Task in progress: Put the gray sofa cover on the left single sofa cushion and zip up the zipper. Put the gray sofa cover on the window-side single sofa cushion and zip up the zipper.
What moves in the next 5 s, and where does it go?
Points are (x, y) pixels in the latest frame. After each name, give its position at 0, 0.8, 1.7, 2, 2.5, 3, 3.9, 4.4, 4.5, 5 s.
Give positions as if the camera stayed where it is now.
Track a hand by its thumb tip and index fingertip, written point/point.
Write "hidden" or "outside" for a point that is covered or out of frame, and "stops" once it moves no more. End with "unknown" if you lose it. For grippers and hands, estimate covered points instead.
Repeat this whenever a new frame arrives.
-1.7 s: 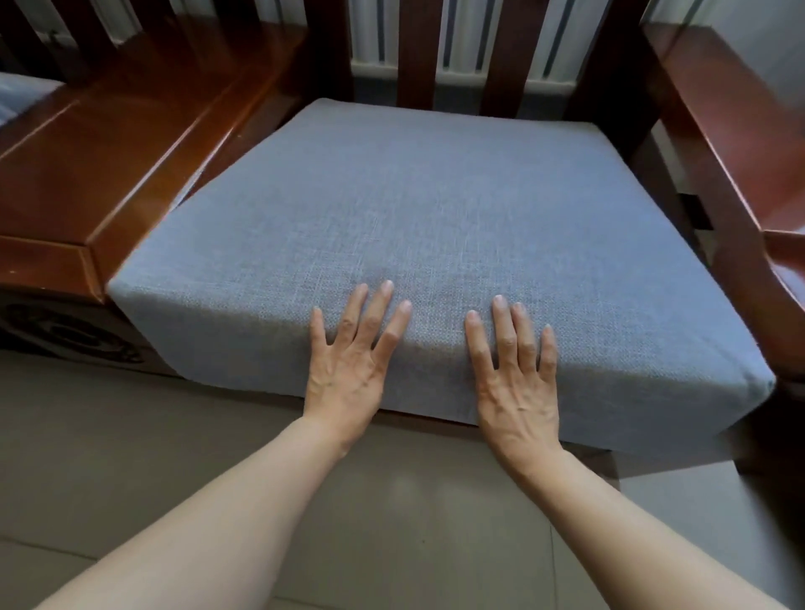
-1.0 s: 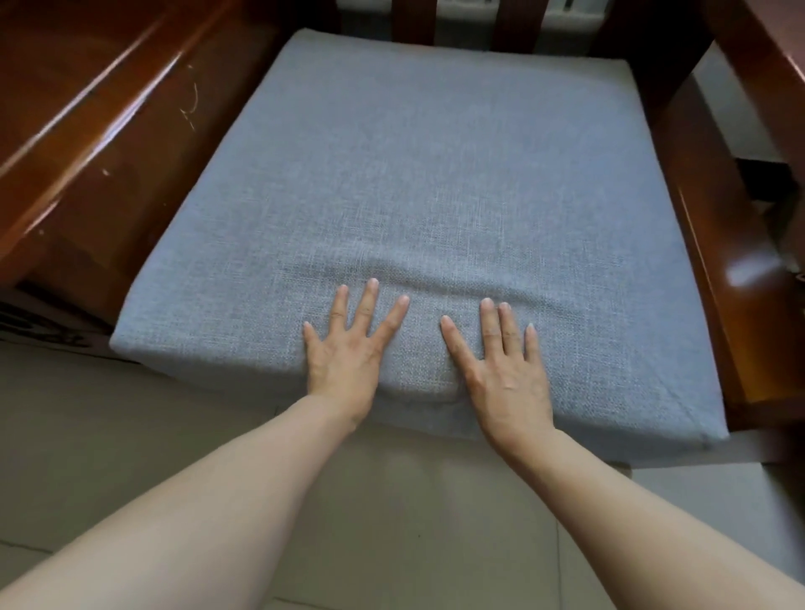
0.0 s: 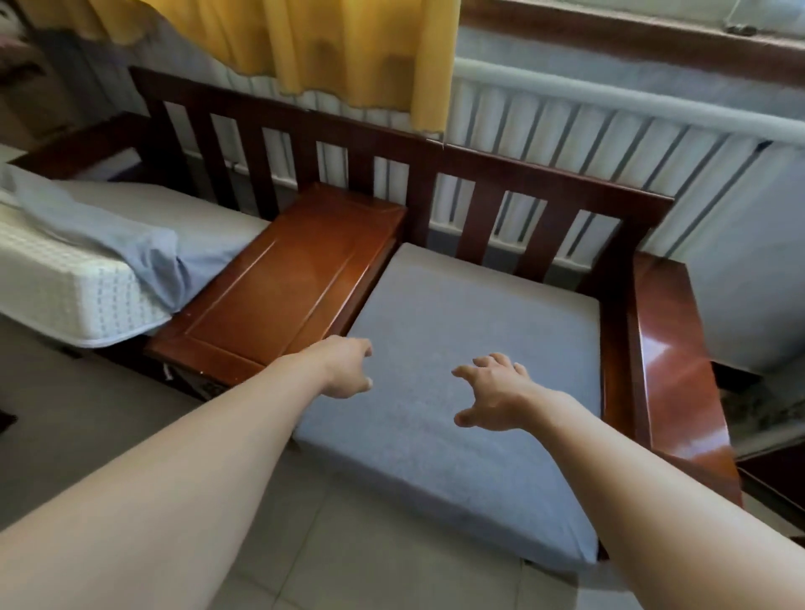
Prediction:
cream checked foam cushion: (88, 270) (88, 270) (88, 270) (88, 270) (91, 264) (74, 246) (79, 258) (72, 257) (70, 260) (88, 265)
gray zippered cushion cover: (145, 239) (145, 239) (145, 239) (145, 239) (140, 220) (113, 225) (120, 238) (121, 238) (124, 237) (142, 239)
left hand: (373, 378)/(373, 347) (95, 251)/(90, 227) outside (8, 207)/(37, 194) (61, 228)/(86, 225) (46, 239)/(54, 242) (49, 290)/(46, 295) (8, 284)/(16, 277) (2, 272)/(9, 269) (15, 313)/(11, 282)
right hand: (452, 415)/(453, 365) (173, 267)/(170, 226) outside/(20, 182) (38, 223)/(75, 205) (86, 227)/(101, 230) (59, 251)/(58, 251) (75, 331)/(56, 323) (35, 345)/(52, 305) (30, 335)/(43, 296) (54, 320)/(28, 283)

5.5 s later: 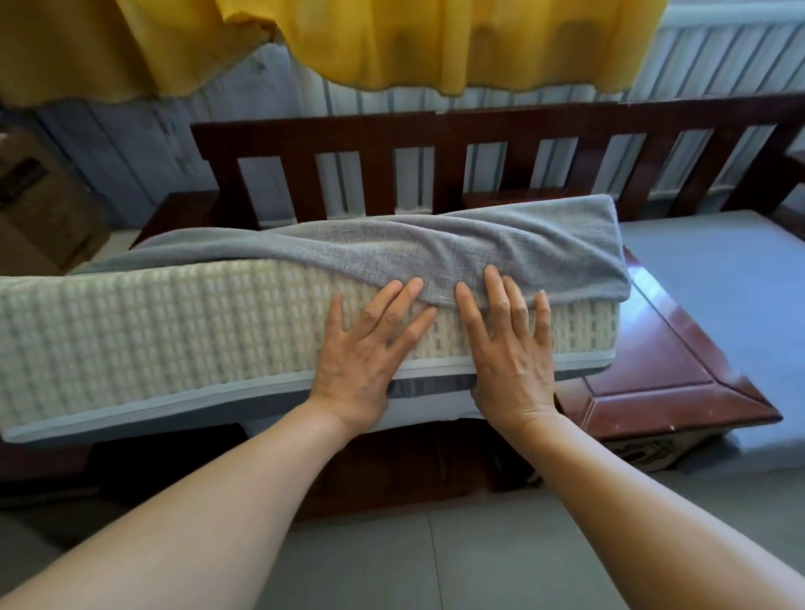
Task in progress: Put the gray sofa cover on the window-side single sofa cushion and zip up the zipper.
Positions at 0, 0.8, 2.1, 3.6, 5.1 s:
cream checked foam cushion: (302, 327) (302, 156) (340, 114) (319, 108) (331, 136)
gray zippered cushion cover: (402, 249) (405, 77) (394, 59) (404, 49) (399, 47)
left hand: (380, 385)/(424, 299) (389, 134)/(396, 35) outside outside/(419, 17) outside
right hand: (481, 369)/(468, 282) (428, 120)/(417, 19) outside/(484, 0) (506, 12)/(494, 21) (289, 1)/(285, 7)

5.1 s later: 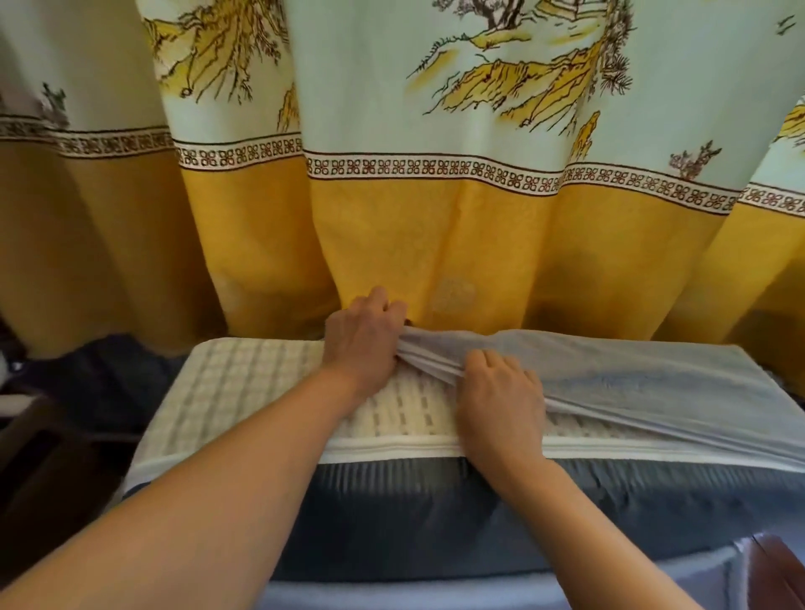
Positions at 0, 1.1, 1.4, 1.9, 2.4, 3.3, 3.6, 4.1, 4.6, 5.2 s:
cream checked foam cushion: (465, 465) (409, 467) (364, 476) (353, 504) outside outside outside outside outside outside
gray zippered cushion cover: (585, 377) (438, 366) (383, 372) (353, 402) (349, 516) (403, 543) (474, 506) (509, 513) (544, 512) (633, 535)
left hand: (379, 323)/(393, 320) (260, 342)/(239, 350) (221, 350)/(204, 359) (153, 422)/(146, 419) (136, 481)/(98, 516) outside/(104, 605) outside/(391, 535) (451, 588)/(485, 563) (792, 583)/outside outside
right hand: (474, 372)/(461, 366) (306, 340)/(306, 342) (259, 349)/(261, 361) (215, 382)/(243, 382) (166, 552)/(190, 579) (205, 553)/(227, 571) (502, 525)/(510, 541) (542, 578)/(566, 578) outside outside

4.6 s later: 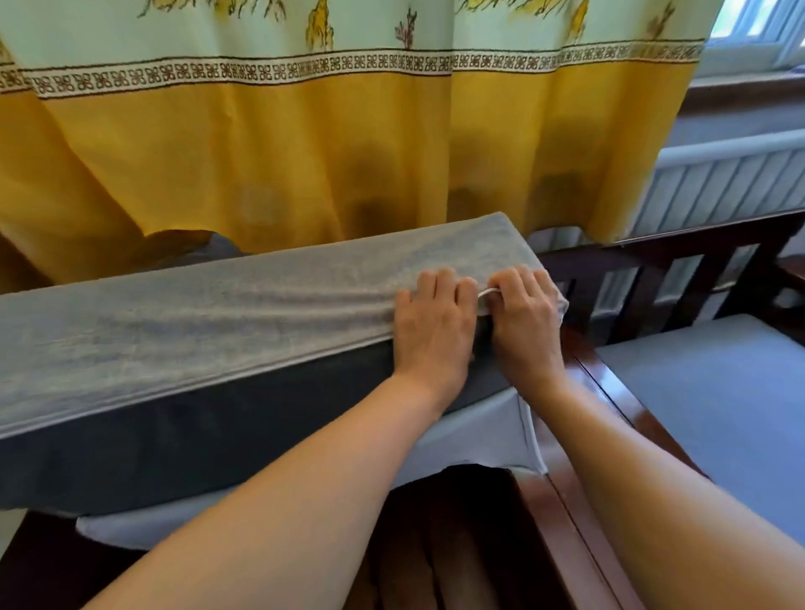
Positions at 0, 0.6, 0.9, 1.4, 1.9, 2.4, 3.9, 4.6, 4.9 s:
cream checked foam cushion: (258, 409) (301, 409) (326, 387) (390, 374) (380, 380) (374, 388) (403, 387) (393, 379) (389, 376)
gray zippered cushion cover: (264, 327) (314, 319) (340, 308) (389, 295) (375, 291) (372, 304) (394, 313) (363, 306) (360, 303)
left hand: (466, 337)/(461, 293) (468, 336)/(484, 331) (482, 304)/(492, 311) (519, 343)/(536, 279) (476, 398)/(504, 348) (481, 398)/(505, 348) (563, 292)/(558, 292) (549, 283)/(543, 281) (549, 283)/(543, 281)
right hand: (496, 287)/(495, 296) (534, 319)/(542, 310) (562, 306)/(564, 302) (545, 320)/(545, 277) (538, 380)/(521, 345) (524, 391)/(532, 413) (571, 361)/(554, 349) (526, 380)/(510, 362) (524, 377)/(511, 366)

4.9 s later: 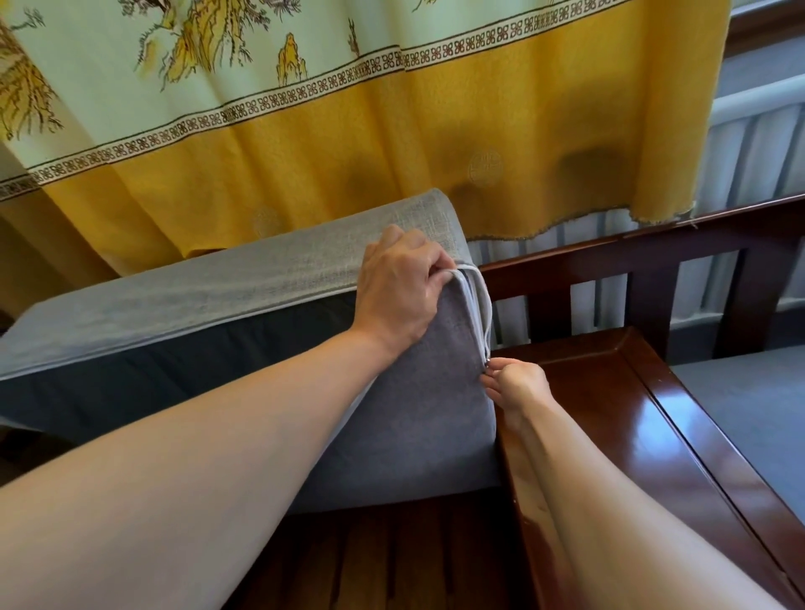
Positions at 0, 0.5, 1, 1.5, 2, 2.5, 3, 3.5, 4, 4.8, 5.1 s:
cream checked foam cushion: (239, 358) (236, 362) (214, 351) (214, 355) (197, 344) (223, 352) (209, 358) (168, 362) (167, 366) (150, 367) (156, 364)
gray zippered cushion cover: (258, 296) (256, 298) (243, 294) (235, 291) (215, 296) (237, 296) (217, 304) (185, 320) (202, 323) (186, 328) (192, 325)
left hand: (449, 265)/(446, 264) (452, 264)/(449, 263) (458, 265)/(441, 264) (432, 278)/(428, 274) (316, 244)/(331, 249) (408, 321)/(407, 298) (309, 370)/(322, 348) (238, 335)/(244, 333) (248, 336)/(257, 329) (258, 317)/(262, 314) (282, 321)/(290, 297)
right hand: (492, 382)/(477, 369) (494, 368)/(480, 356) (482, 292)/(457, 271) (460, 292)/(468, 264) (464, 276)/(462, 270) (471, 274)/(464, 268) (470, 269)/(463, 266) (470, 274)/(463, 266) (445, 282)/(453, 266) (442, 288)/(457, 266) (454, 287)/(467, 258)

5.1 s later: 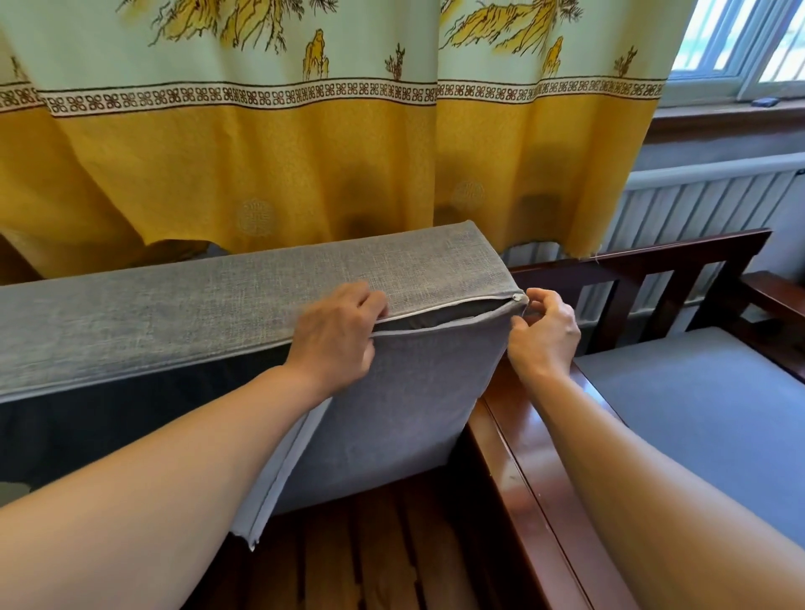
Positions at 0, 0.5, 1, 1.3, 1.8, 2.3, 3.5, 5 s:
cream checked foam cushion: (220, 384) (337, 366) (376, 365) (370, 372) (345, 368) (248, 381) (179, 376) (123, 377)
gray zippered cushion cover: (258, 340) (348, 322) (375, 320) (367, 324) (346, 331) (268, 335) (197, 350) (123, 363)
left hand: (365, 338)/(380, 316) (496, 307)/(500, 301) (518, 288)/(500, 296) (499, 293)/(502, 302) (415, 316)/(419, 330) (305, 365)/(312, 362) (167, 343)/(177, 335) outside
right hand: (519, 315)/(526, 292) (515, 301)/(516, 293) (519, 300)/(522, 298) (519, 301)/(523, 299) (500, 314)/(497, 282) (460, 316)/(451, 302) (404, 333)/(416, 305) outside

